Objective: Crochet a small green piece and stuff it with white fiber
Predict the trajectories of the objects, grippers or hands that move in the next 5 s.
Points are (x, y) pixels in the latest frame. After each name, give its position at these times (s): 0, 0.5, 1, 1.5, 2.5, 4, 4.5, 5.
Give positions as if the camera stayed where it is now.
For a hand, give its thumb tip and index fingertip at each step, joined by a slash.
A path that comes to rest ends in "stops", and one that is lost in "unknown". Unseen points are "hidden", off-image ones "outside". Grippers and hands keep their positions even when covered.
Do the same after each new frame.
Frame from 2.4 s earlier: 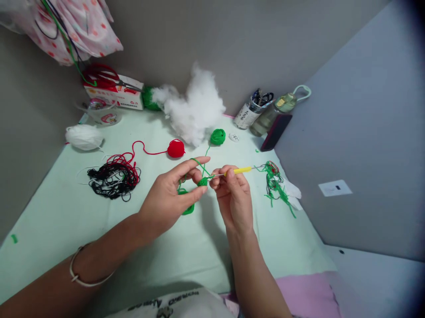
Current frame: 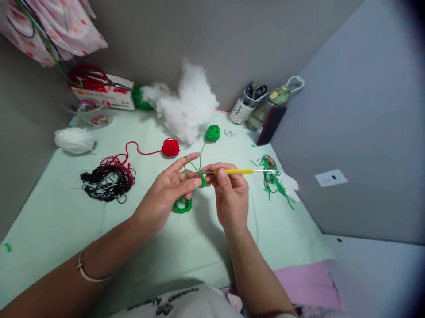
yellow-handled crochet hook: (238, 171) (245, 169) (247, 184) (246, 187) (214, 225) (245, 170) (251, 183) (226, 196)
left hand: (204, 179)/(201, 155) (204, 181)/(199, 152) (199, 181)/(196, 151) (198, 180)/(196, 151) (201, 178)/(200, 157) (198, 177)/(203, 161) (200, 173)/(205, 160) (200, 174)/(207, 163)
right hand: (218, 168)/(211, 170) (229, 166)/(220, 172) (221, 181)/(210, 181) (221, 180)/(210, 182) (203, 189)/(190, 184) (227, 170)/(216, 173) (220, 178)/(209, 175) (211, 180)/(201, 174)

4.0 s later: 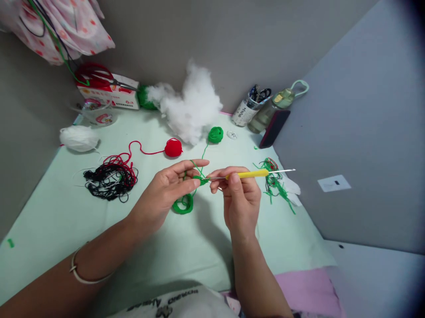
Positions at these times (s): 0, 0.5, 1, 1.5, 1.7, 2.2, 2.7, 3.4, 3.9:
yellow-handled crochet hook: (250, 174) (256, 188) (230, 199) (248, 174) (251, 177) (256, 183) (254, 185) (248, 183) (242, 181)
right hand: (232, 173)/(220, 176) (224, 181)/(214, 177) (215, 183)/(206, 176) (230, 172)/(220, 174) (230, 176)/(219, 176) (228, 178)/(217, 177) (221, 180)/(213, 176) (223, 180)/(212, 178) (225, 175)/(214, 177)

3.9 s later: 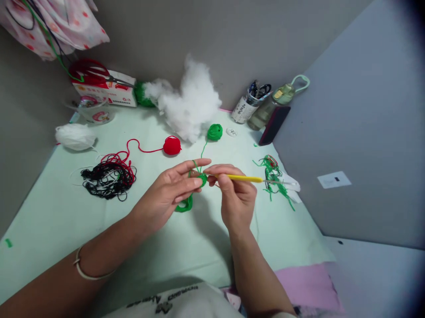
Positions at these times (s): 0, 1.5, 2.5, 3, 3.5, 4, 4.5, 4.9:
yellow-handled crochet hook: (242, 178) (257, 183) (242, 177) (249, 169) (215, 216) (231, 197) (245, 177) (253, 178)
right hand: (224, 173)/(212, 174) (226, 179)/(216, 175) (218, 173)/(209, 172) (232, 167)/(222, 172) (207, 187)/(195, 182) (209, 182)/(200, 176) (222, 171)/(213, 172) (226, 176)/(214, 175)

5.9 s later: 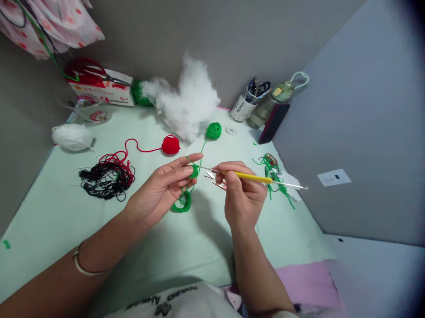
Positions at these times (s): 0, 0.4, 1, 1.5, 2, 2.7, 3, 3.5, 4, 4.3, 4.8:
yellow-handled crochet hook: (250, 177) (245, 167) (254, 183) (232, 198) (246, 168) (245, 174) (216, 210) (245, 171) (211, 214) (243, 177) (245, 172)
small green crochet piece: (194, 171) (201, 178) (196, 172) (199, 179) (200, 177) (201, 179) (199, 174) (202, 177) (199, 174) (198, 177) (202, 179)
left hand: (199, 170)/(204, 157) (202, 175)/(207, 161) (200, 173)/(206, 160) (200, 170)/(206, 162) (203, 175)/(203, 159) (203, 174)/(207, 159) (205, 173)/(207, 160) (204, 176)/(206, 159) (204, 176)/(205, 159) (202, 174)/(206, 156) (205, 176)/(207, 158)
right hand: (220, 173)/(212, 170) (228, 166)/(217, 170) (221, 176)/(211, 173) (212, 181)/(202, 175) (228, 167)/(216, 171) (224, 171)/(212, 172) (207, 183)/(197, 177) (223, 169)/(213, 170) (206, 185)/(194, 180) (221, 173)/(211, 173) (226, 169)/(215, 171)

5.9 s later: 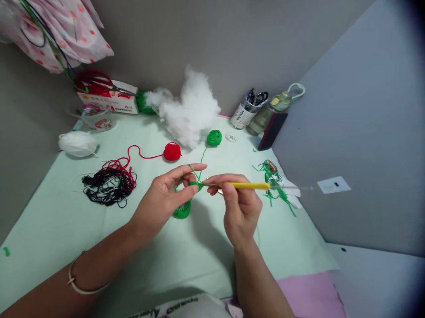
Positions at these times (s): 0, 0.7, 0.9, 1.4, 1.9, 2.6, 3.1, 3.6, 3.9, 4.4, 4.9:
yellow-handled crochet hook: (248, 185) (238, 190) (226, 209) (244, 175) (225, 210) (248, 184) (245, 177) (242, 198) (236, 202) (219, 214) (247, 176)
right hand: (224, 183)/(213, 181) (211, 183)/(202, 178) (211, 187)/(201, 181) (226, 174)/(216, 175) (210, 189)/(201, 182) (220, 181)/(212, 178) (226, 177)/(215, 179) (216, 191)/(207, 184) (214, 189)/(204, 184) (209, 190)/(200, 182) (228, 175)/(218, 176)

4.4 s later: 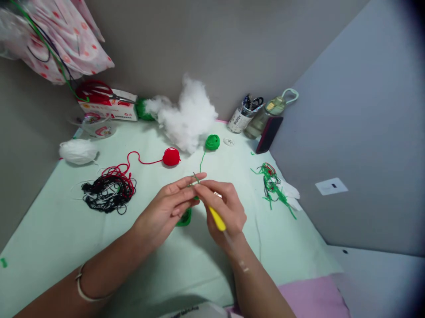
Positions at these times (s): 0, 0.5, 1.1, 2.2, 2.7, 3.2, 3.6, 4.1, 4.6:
yellow-handled crochet hook: (218, 219) (244, 181) (241, 212) (230, 230) (221, 222) (249, 186) (245, 186) (239, 186) (240, 188)
small green crochet piece: (195, 190) (202, 190) (195, 187) (196, 185) (200, 190) (204, 195) (202, 188) (198, 184) (192, 188)
left hand: (201, 184)/(204, 173) (204, 186)/(206, 174) (195, 189)/(201, 174) (191, 188)/(197, 172) (192, 191)/(207, 183) (203, 198)/(209, 180) (203, 195)/(199, 174) (197, 190)/(196, 166) (191, 190)/(196, 171)
right hand: (208, 195)/(198, 188) (226, 180)/(216, 181) (214, 200)/(204, 194) (206, 204)/(199, 197) (206, 200)/(196, 193) (229, 184)/(220, 191) (225, 181)/(216, 185) (222, 182)/(213, 185) (221, 183)/(212, 186)

